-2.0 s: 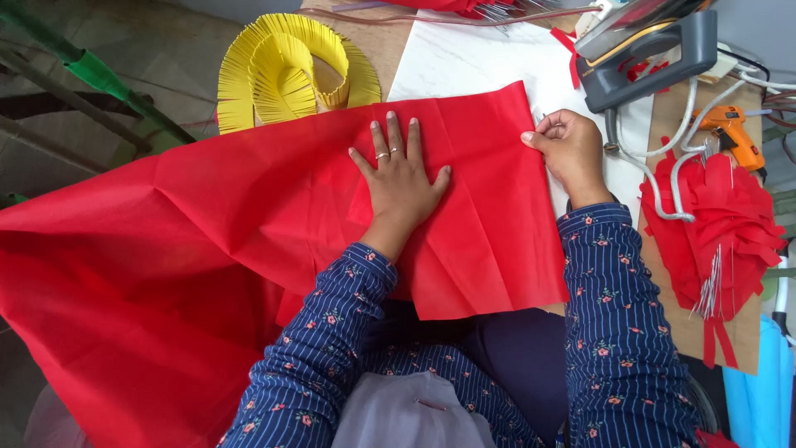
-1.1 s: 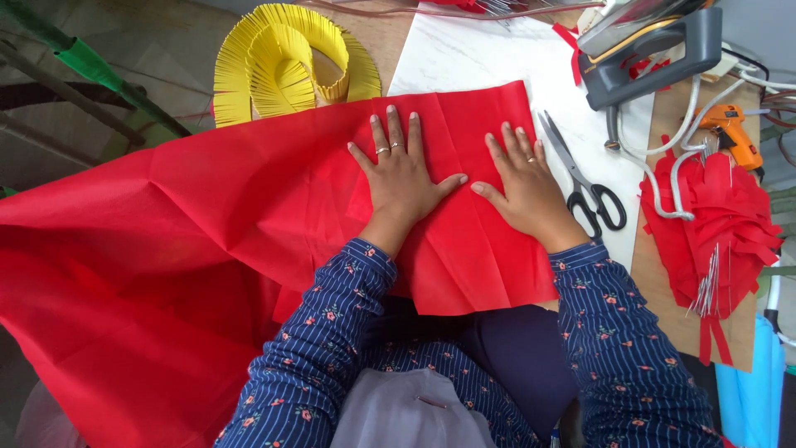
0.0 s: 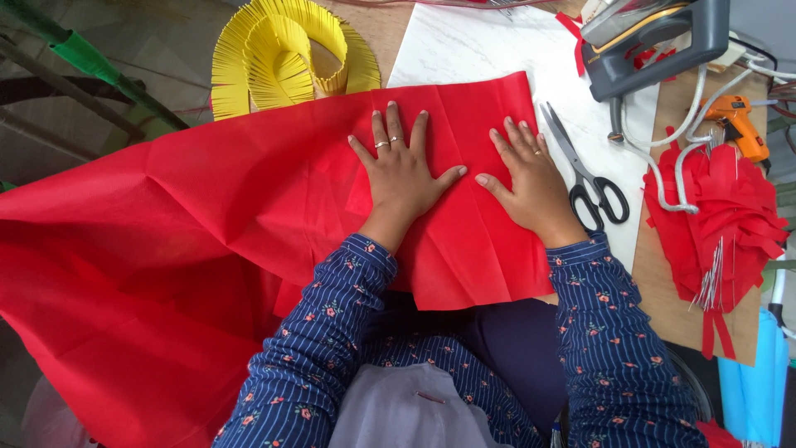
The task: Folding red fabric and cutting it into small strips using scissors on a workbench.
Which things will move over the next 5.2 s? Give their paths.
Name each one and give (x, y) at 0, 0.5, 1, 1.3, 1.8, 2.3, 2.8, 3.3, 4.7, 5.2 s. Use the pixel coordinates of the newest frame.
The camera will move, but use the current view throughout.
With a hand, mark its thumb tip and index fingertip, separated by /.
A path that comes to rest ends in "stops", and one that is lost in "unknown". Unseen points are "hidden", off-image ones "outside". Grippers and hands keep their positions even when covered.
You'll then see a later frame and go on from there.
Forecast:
left hand: (461, 170)/(421, 114) (461, 170)/(420, 115) (464, 168)/(417, 112) (462, 168)/(415, 112) (461, 168)/(415, 113) (460, 168)/(414, 113) (452, 169)/(421, 115) (442, 174)/(442, 144) (460, 195)/(450, 143) (461, 196)/(446, 145)
right hand: (476, 178)/(490, 132) (522, 216)/(521, 190) (558, 274)/(552, 254) (559, 278)/(554, 262) (559, 276)/(554, 261) (558, 276)/(553, 261) (465, 234)/(472, 183) (479, 231)/(492, 173) (478, 155)/(503, 111) (473, 164)/(500, 114)

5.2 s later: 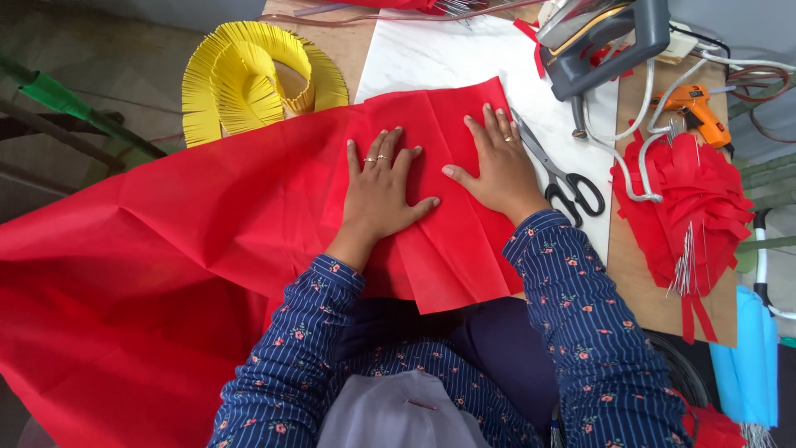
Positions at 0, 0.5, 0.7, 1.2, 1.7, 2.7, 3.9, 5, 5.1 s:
large red fabric sheet: (230, 251) (228, 249) (230, 253) (229, 246) (243, 242) (247, 243) (280, 265) (270, 258) (269, 259)
black-handled scissors: (555, 174) (555, 174) (555, 174) (555, 174) (555, 174) (555, 174) (555, 174) (588, 230) (613, 261)
left hand: (436, 202)/(417, 153) (427, 200)/(425, 146) (441, 167)/(463, 135) (466, 141)/(461, 133) (492, 137)/(495, 116) (490, 159)/(488, 122) (504, 140)/(493, 114) (508, 158)/(494, 119) (508, 158)/(493, 119)
right hand: (445, 170)/(468, 120) (444, 174)/(464, 121) (450, 179)/(463, 121) (480, 186)/(484, 152) (543, 263)/(544, 251) (542, 263)/(547, 262) (458, 322)/(460, 323) (600, 269)/(603, 218) (603, 311)/(611, 249)

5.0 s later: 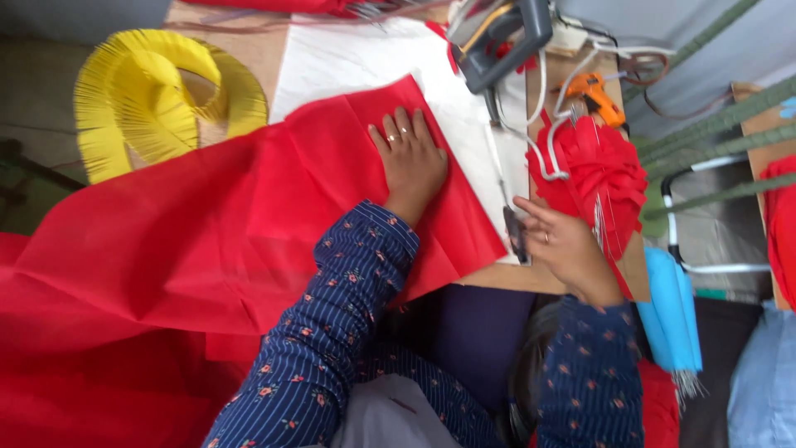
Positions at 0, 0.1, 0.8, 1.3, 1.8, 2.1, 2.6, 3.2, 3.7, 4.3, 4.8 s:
black-handled scissors: (509, 209) (530, 234) (514, 337) (510, 317) (515, 282) (506, 282) (514, 282) (510, 285) (508, 279) (509, 272) (509, 252)
right hand: (524, 244)/(522, 197) (528, 282)/(530, 224) (567, 384)/(493, 355) (553, 353)/(491, 334) (555, 309)/(504, 301) (544, 309)/(488, 297) (548, 304)/(510, 302) (540, 307)/(511, 306) (544, 302)/(506, 300) (552, 292)/(497, 291) (549, 269)/(498, 268)

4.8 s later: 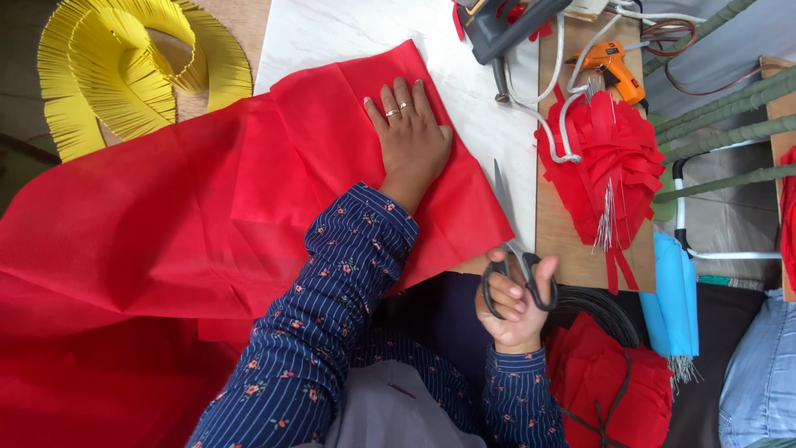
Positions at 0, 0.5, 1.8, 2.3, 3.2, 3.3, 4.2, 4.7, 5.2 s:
black-handled scissors: (514, 241) (510, 240) (468, 250) (474, 217) (496, 208) (494, 203) (493, 184) (490, 187) (478, 172)
left hand: (442, 117)/(416, 81) (443, 116)/(416, 81) (385, 100)/(361, 60) (393, 103)/(367, 60) (398, 105)/(371, 62) stops
right hand: (556, 261)/(501, 258) (545, 261)/(505, 263) (472, 278)/(452, 274) (490, 237)/(462, 247) (511, 220)/(501, 259) (521, 216)/(509, 259) (530, 185)/(470, 201) (515, 192)/(495, 227) (504, 151)/(451, 167)

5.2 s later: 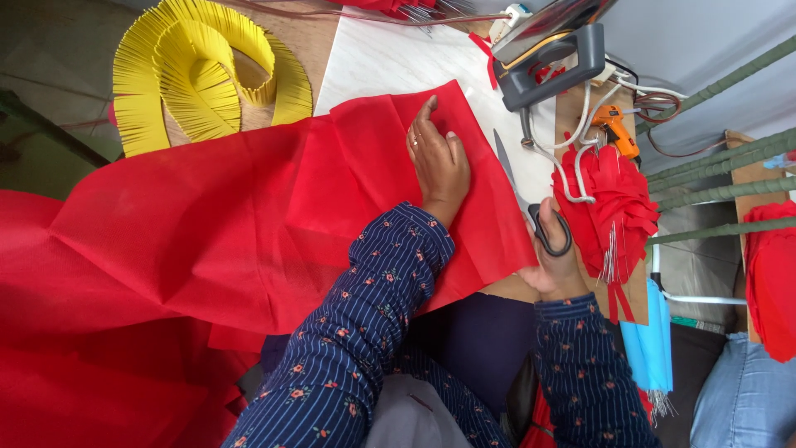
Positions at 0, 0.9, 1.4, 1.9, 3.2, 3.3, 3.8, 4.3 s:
large red fabric sheet: (240, 269) (239, 270) (239, 271) (240, 270) (238, 268) (239, 268) (240, 266) (237, 233)
black-handled scissors: (524, 205) (517, 198) (509, 180) (503, 173) (484, 140) (486, 138) (483, 134) (522, 113)
left hand: (449, 139)/(433, 100) (448, 141)/(433, 101) (447, 140)/(433, 102) (450, 141)/(435, 103) (450, 142)/(434, 103) (449, 142)/(433, 102) (434, 143)/(417, 105) (445, 86)/(442, 45)
right hand: (550, 190)/(497, 199) (542, 191)/(501, 188) (529, 173)/(494, 179) (535, 163)/(509, 169) (510, 136)/(477, 142) (511, 134)/(474, 139) (477, 137)/(474, 139) (493, 133)/(512, 93)

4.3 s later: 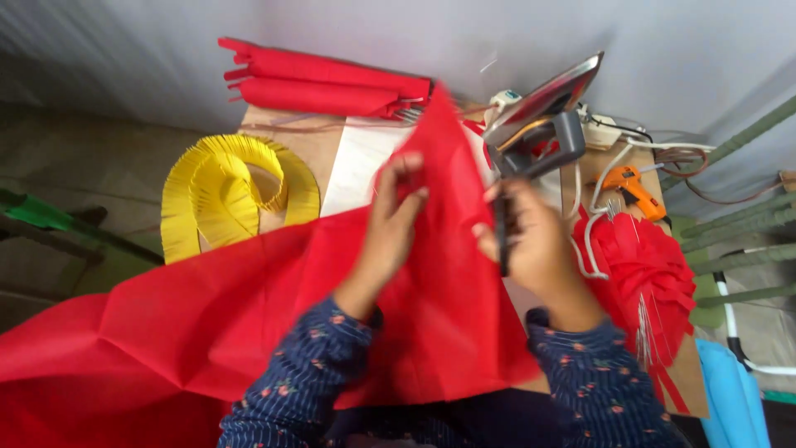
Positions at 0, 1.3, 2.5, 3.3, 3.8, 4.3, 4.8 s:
black-handled scissors: (500, 209) (474, 198) (489, 194) stops
small rectangular red fabric piece: (442, 224) (395, 171) (409, 184) (442, 156) (434, 191) (437, 199) (423, 193)
left hand: (422, 192)/(417, 158) (347, 148)/(352, 139) (375, 176)/(388, 173) (391, 166)/(389, 142) (408, 186)/(406, 165) (395, 180)/(370, 154) (441, 195)/(428, 170)
right hand: (474, 230)/(487, 193) (470, 231)/(485, 210) (453, 195)/(455, 170) (499, 174)/(500, 161) (471, 192)/(481, 166) (471, 206)/(480, 176) (444, 211)/(440, 191)

